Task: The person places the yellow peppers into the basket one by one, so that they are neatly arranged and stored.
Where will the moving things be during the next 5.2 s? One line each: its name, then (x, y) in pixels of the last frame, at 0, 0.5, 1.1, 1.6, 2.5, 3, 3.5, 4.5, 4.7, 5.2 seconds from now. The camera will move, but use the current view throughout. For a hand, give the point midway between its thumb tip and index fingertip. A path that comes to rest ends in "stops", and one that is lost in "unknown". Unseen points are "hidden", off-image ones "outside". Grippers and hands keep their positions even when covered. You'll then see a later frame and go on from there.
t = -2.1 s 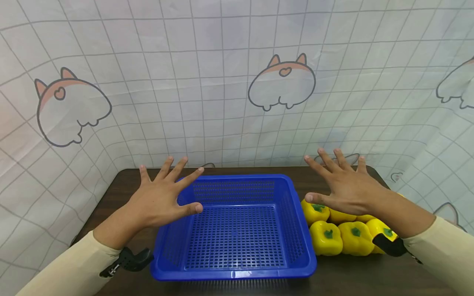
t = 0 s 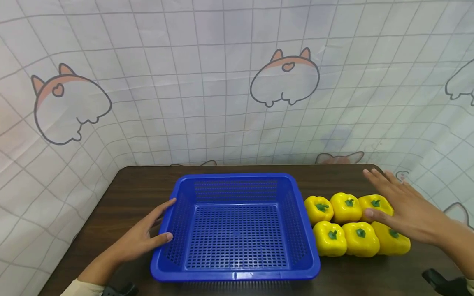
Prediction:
yellow bell pepper: (391, 240) (391, 240) (391, 240) (391, 240) (392, 237) (396, 227) (393, 210) (358, 189) (348, 187) (329, 180)
right hand: (360, 189) (370, 194) (384, 210) (387, 224) (388, 230) (394, 216) (391, 202) (356, 183) (347, 180) (328, 175)

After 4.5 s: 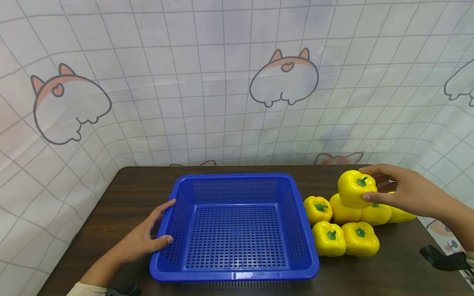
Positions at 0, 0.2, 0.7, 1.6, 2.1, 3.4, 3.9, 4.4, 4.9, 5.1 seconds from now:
yellow bell pepper: (357, 189) (348, 187) (328, 180) (294, 176) (282, 176) (259, 177) (250, 180) (242, 181) (234, 185) (231, 187)
right hand: (355, 183) (347, 180) (328, 175) (295, 171) (282, 170) (259, 172) (250, 174) (242, 177) (235, 179) (231, 181)

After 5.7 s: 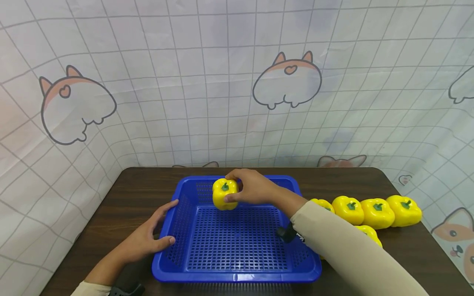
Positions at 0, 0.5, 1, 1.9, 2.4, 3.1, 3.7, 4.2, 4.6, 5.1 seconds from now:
yellow bell pepper: (225, 194) (218, 196) (213, 199) (203, 201) stops
right hand: (225, 187) (218, 189) (213, 193) (205, 195) (202, 198) (204, 197) (221, 181) (245, 172) (267, 175) (295, 185)

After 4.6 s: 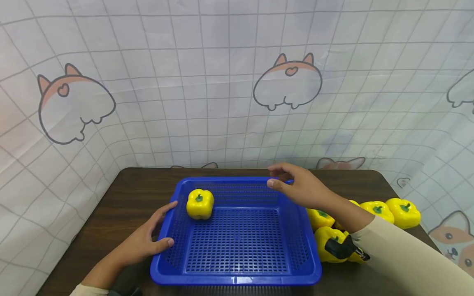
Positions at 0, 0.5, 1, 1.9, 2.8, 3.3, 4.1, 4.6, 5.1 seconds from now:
yellow bell pepper: (357, 254) (357, 254) (357, 254) (357, 254) (357, 254) (359, 245) (366, 225) (349, 204) (327, 197)
right hand: (267, 176) (295, 187) (314, 197) (355, 218) (361, 235) (362, 238) (368, 216) (350, 197) (328, 192)

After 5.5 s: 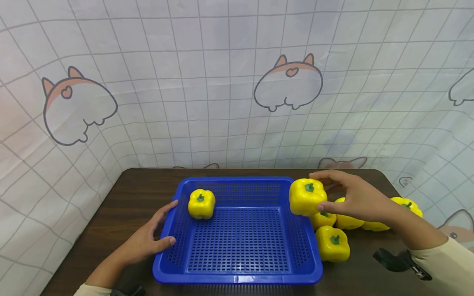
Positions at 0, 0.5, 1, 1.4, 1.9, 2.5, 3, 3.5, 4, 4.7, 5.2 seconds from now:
yellow bell pepper: (307, 197) (287, 197) (272, 197) (262, 198) (252, 198) (237, 199) (226, 205) (218, 211) (211, 219) (204, 224) (200, 226)
right hand: (311, 190) (291, 190) (275, 190) (265, 191) (254, 191) (240, 192) (229, 198) (221, 204) (214, 211) (207, 216) (203, 219)

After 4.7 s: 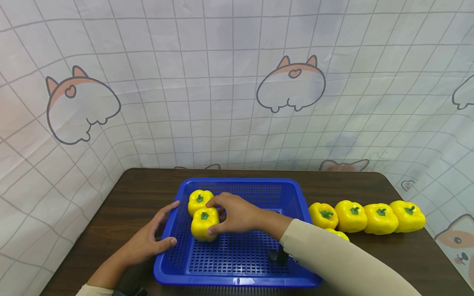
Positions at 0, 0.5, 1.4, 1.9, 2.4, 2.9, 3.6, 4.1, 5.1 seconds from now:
right hand: (208, 217) (204, 220) (204, 221) (205, 220) (206, 221) (205, 221) (217, 212) (241, 204) (294, 200)

